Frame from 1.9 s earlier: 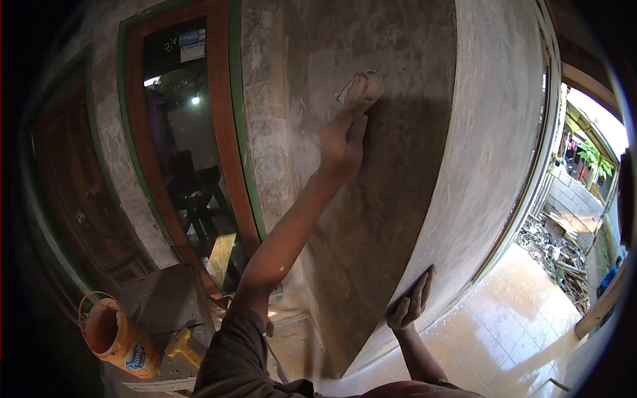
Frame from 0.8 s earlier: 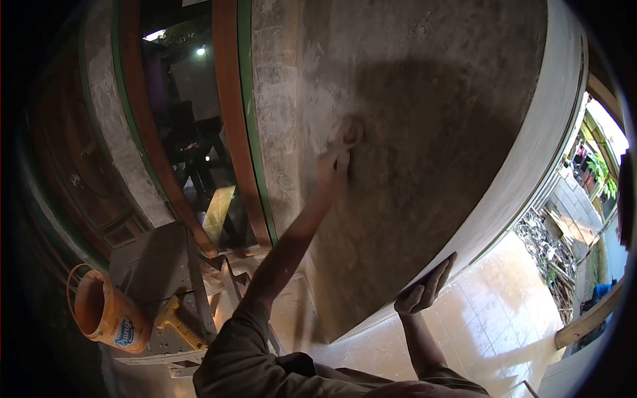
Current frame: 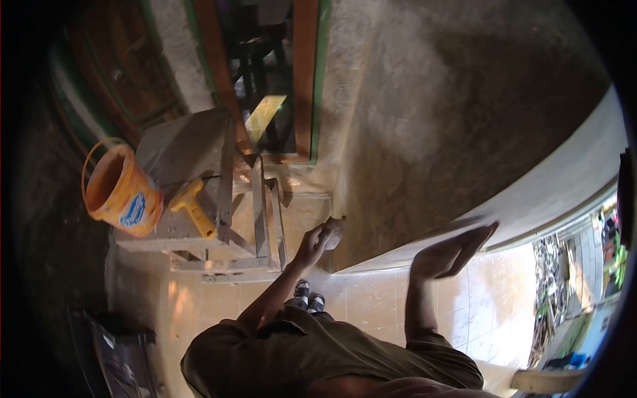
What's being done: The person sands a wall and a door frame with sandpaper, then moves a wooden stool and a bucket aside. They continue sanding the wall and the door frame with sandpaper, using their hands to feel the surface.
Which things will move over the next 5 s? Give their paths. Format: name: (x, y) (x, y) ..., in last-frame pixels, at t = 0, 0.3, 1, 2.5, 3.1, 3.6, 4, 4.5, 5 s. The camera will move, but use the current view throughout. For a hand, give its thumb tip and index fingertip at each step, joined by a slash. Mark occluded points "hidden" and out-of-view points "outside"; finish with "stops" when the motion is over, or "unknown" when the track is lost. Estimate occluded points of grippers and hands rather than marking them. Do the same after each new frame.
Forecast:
folded piece of sandpaper: (334, 232) (290, 250) (258, 219) hidden (230, 256) (275, 242) (320, 205) (321, 116) (341, 37)
wooden step stool: (194, 184) (194, 184) (194, 184) (172, 219) (159, 218) (159, 218) (159, 218) (159, 218) hidden
orange plastic bucket: (123, 193) (123, 193) (123, 193) (107, 228) (94, 243) (94, 243) (94, 243) hidden hidden
yellow plastic scraper: (193, 206) (193, 206) (193, 206) (176, 230) (153, 253) (153, 253) (153, 253) hidden hidden
left hand: (328, 232)/(332, 227) (280, 257)/(288, 256) (176, 264)/(155, 261) (166, 276)/(156, 269) (164, 300)/(156, 294) (248, 278)/(252, 271) (313, 209)/(318, 194) (319, 123)/(319, 113) (340, 43)/(340, 38)
right hand: (461, 247)/(487, 228) (287, 262)/(297, 236) (248, 225)/(252, 218) (221, 249)/(227, 237) (231, 257)/(227, 256) (273, 241)/(276, 236) (314, 200)/(322, 198) (315, 113)/(322, 107) (378, 107)/(386, 101)

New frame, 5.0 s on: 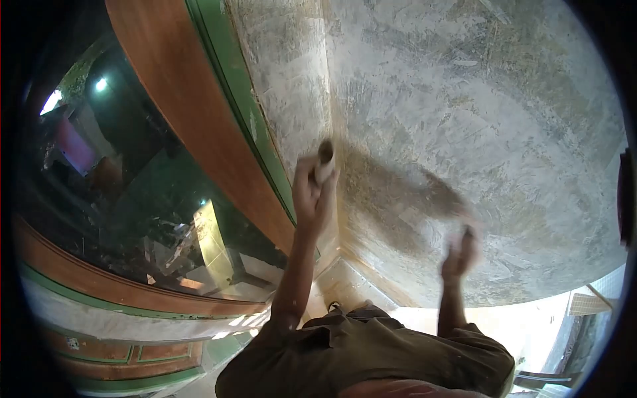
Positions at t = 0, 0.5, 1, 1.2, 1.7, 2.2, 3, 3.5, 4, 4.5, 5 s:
folded piece of sandpaper: (324, 159) (359, 109) (362, 111) (346, 19) (380, 25) (471, 74) (474, 127) (454, 168) (445, 163) (469, 127) (449, 29)
left hand: (334, 172)/(325, 164) (385, 137)/(369, 106) (369, 129)/(365, 105) (357, 47)/(360, 27) (391, 47)/(396, 25) (456, 71)/(467, 50) (478, 150)/(490, 138) (454, 184)/(474, 172) (447, 185)/(455, 163) (468, 149)/(483, 138) (452, 76)/(464, 43)
right hand: (453, 233)/(457, 219) (593, 280)/(610, 268) (590, 274)/(590, 272) (590, 275)/(588, 272) (588, 276)/(589, 271) (584, 275)/(587, 269) (587, 274)/(590, 266) stops

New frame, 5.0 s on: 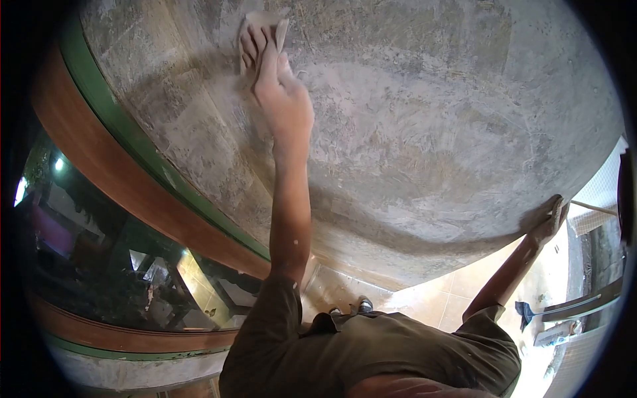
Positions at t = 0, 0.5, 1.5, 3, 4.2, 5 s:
folded piece of sandpaper: (263, 36) (286, 42) (450, 172) (239, 84) (245, 132) (236, 96)
left hand: (284, 74)/(283, 38) (303, 71)/(309, 45) (441, 185)/(459, 179) (254, 106)/(267, 105) (261, 144)/(245, 128) (245, 109)/(240, 89)
right hand: (559, 196)/(560, 186) (556, 201)/(559, 190) (555, 198)/(557, 183) (564, 203)/(565, 192) (367, 184)/(370, 165) (367, 181)/(368, 164)

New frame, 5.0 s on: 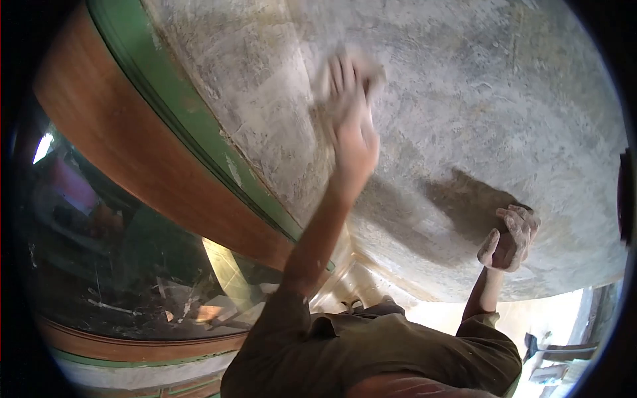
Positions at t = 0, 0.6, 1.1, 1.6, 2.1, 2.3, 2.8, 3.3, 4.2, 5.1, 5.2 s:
folded piece of sandpaper: (353, 76) (397, 163) (393, 216) (333, 221) (263, 116) (265, 119) (242, 65) (239, 62) (256, 80) (278, 29) (300, 93)
left hand: (363, 97)/(360, 68) (398, 177)/(405, 162) (379, 219)/(385, 215) (317, 226)/(313, 212) (220, 213)/(213, 197) (224, 204)/(216, 190) (228, 206)/(221, 191) (227, 206)/(222, 192) (230, 208)/(224, 195) (228, 211)/(227, 199) (227, 212)/(226, 200)
right hand: (497, 228)/(509, 213) (495, 226)/(503, 213) (472, 238)/(481, 222) (331, 240)/(327, 221) (256, 150)/(245, 115) (255, 155)/(242, 125) (223, 116)/(216, 69) (226, 109)/(209, 66) (246, 123)/(229, 85) (258, 70)/(251, 42) (288, 118)/(287, 89)

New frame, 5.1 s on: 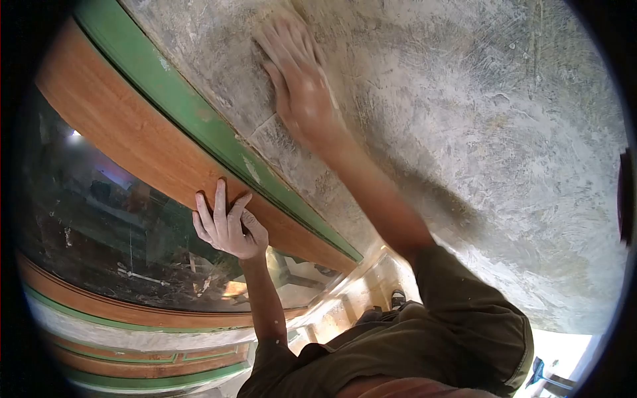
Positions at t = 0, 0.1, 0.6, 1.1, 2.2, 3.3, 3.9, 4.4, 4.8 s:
folded piece of sandpaper: (285, 34) (314, 95) (319, 101) (312, 90) (269, 137) (372, 216) (437, 172) hidden hidden
left hand: (243, 206)/(246, 193) (242, 206)/(245, 194) (238, 207)/(247, 198) (238, 210)/(246, 201) (237, 212)/(246, 201) (278, 236)/(286, 232) (247, 163)/(237, 130) unknown
right hand: (269, 76)/(259, 49) (303, 120)/(301, 92) (308, 125)/(308, 95) (307, 111)/(304, 82) (268, 164)/(248, 137) (377, 217)/(369, 211) (426, 179)/(424, 157) (499, 199)/(493, 180) unknown

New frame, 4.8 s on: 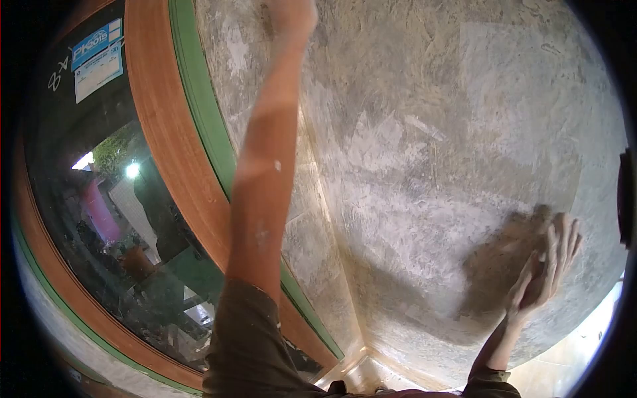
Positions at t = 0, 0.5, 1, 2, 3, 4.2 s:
folded piece of sandpaper: (304, 27) (299, 30) (318, 48) (353, 143) (345, 199) (198, 22)
left hand: outside (302, 29)/(314, 15) (331, 53)/(344, 40) (363, 148)/(358, 117) (350, 201)/(347, 175) (234, 25)/(229, 11)
right hand: (537, 254)/(543, 226) (531, 241)/(537, 210) (529, 243)/(535, 211) (528, 246)/(535, 216) (529, 254)/(539, 222) (360, 258)/(350, 238)

